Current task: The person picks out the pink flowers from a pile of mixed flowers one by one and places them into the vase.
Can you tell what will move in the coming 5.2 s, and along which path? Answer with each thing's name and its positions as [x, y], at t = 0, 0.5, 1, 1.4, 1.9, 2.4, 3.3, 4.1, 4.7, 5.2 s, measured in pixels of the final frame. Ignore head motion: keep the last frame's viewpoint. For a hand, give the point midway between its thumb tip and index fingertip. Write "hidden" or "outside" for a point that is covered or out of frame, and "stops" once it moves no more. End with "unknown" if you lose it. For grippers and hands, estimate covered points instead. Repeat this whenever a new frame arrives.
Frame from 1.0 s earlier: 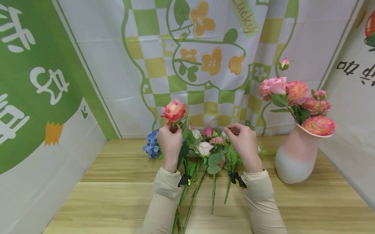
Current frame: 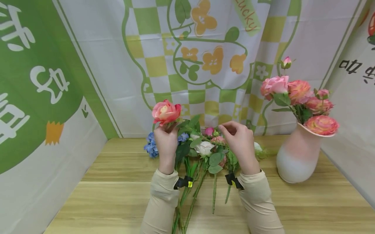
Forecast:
coral-pink rose with yellow center: [168, 118] [178, 119] [189, 125] [188, 124] [188, 125] [188, 126] [203, 116] [233, 108] [238, 106] [245, 98]
left hand: [172, 119] [187, 121] [194, 126] [193, 124] [194, 124] [194, 123] [185, 122] [168, 132] [157, 141] [147, 146]
right hand: [214, 126] [214, 121] [207, 127] [203, 132] [202, 134] [202, 132] [215, 126] [240, 118] [249, 112] [257, 105]

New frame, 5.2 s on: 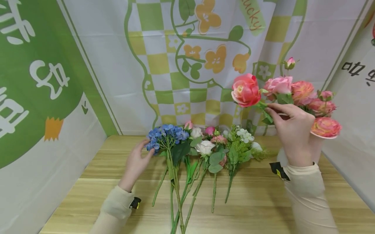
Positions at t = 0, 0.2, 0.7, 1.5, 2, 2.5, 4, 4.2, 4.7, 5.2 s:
coral-pink rose with yellow center: [248, 98] [254, 93] [269, 76] [280, 60] [295, 53] [300, 57] [291, 85] [291, 85] [299, 88] [299, 90]
left hand: [147, 144] [142, 146] [133, 150] [127, 156] [122, 158] [122, 158] [117, 159] stops
right hand: [260, 105] [265, 102] [278, 90] [285, 77] [296, 70] [297, 75] [297, 98] [300, 100] [303, 104] [303, 109]

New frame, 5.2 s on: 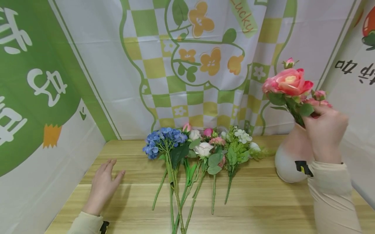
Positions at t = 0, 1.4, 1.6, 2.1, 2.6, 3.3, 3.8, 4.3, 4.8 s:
coral-pink rose with yellow center: [292, 90] [293, 97] stops
right hand: [298, 108] [296, 114] [296, 113] [300, 108] [270, 113] [245, 120] [243, 122] [241, 124] [237, 126]

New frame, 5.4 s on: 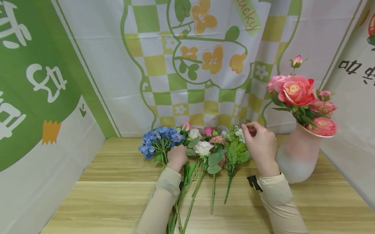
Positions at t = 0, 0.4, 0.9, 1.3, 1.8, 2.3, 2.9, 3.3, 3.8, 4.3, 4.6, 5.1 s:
pink tulip with green leaves: [190, 171] [190, 170] [191, 164] [192, 158] [194, 157] [191, 157] [187, 149] [182, 142] [187, 134] [197, 135] [201, 136] [202, 137]
left hand: [182, 154] [183, 156] [186, 151] [188, 142] [189, 137] [189, 137] [184, 127] [175, 121] [170, 117] [179, 119] [186, 121] [190, 123]
right hand: [237, 126] [237, 126] [235, 127] [233, 128] [231, 129] [231, 129] [225, 129] [219, 130] [212, 128] [203, 128] [199, 131] [198, 135]

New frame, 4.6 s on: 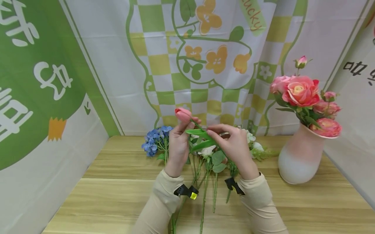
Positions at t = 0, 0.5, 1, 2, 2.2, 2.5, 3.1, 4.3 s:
pink tulip with green leaves: [205, 135] [205, 136] [207, 136] [240, 120] [247, 117] [259, 113] [276, 101] [299, 71]
left hand: [190, 120] [193, 122] [195, 122] [167, 134] [162, 137] [155, 141] [149, 149] [137, 155]
right hand: [202, 130] [202, 134] [203, 133] [236, 119] [243, 116] [254, 111] [272, 98] [295, 65]

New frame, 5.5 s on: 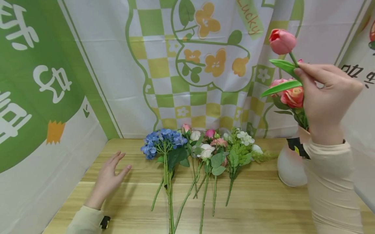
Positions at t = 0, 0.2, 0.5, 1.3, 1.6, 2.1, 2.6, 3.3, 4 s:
pink tulip with green leaves: [294, 71] [291, 76] [287, 85] [281, 92] [284, 95] [289, 103] [290, 107] [292, 110] [291, 110]
right hand: [290, 65] [288, 71] [285, 78] [280, 92] [283, 96] [287, 103] [289, 108] [290, 112] [291, 114]

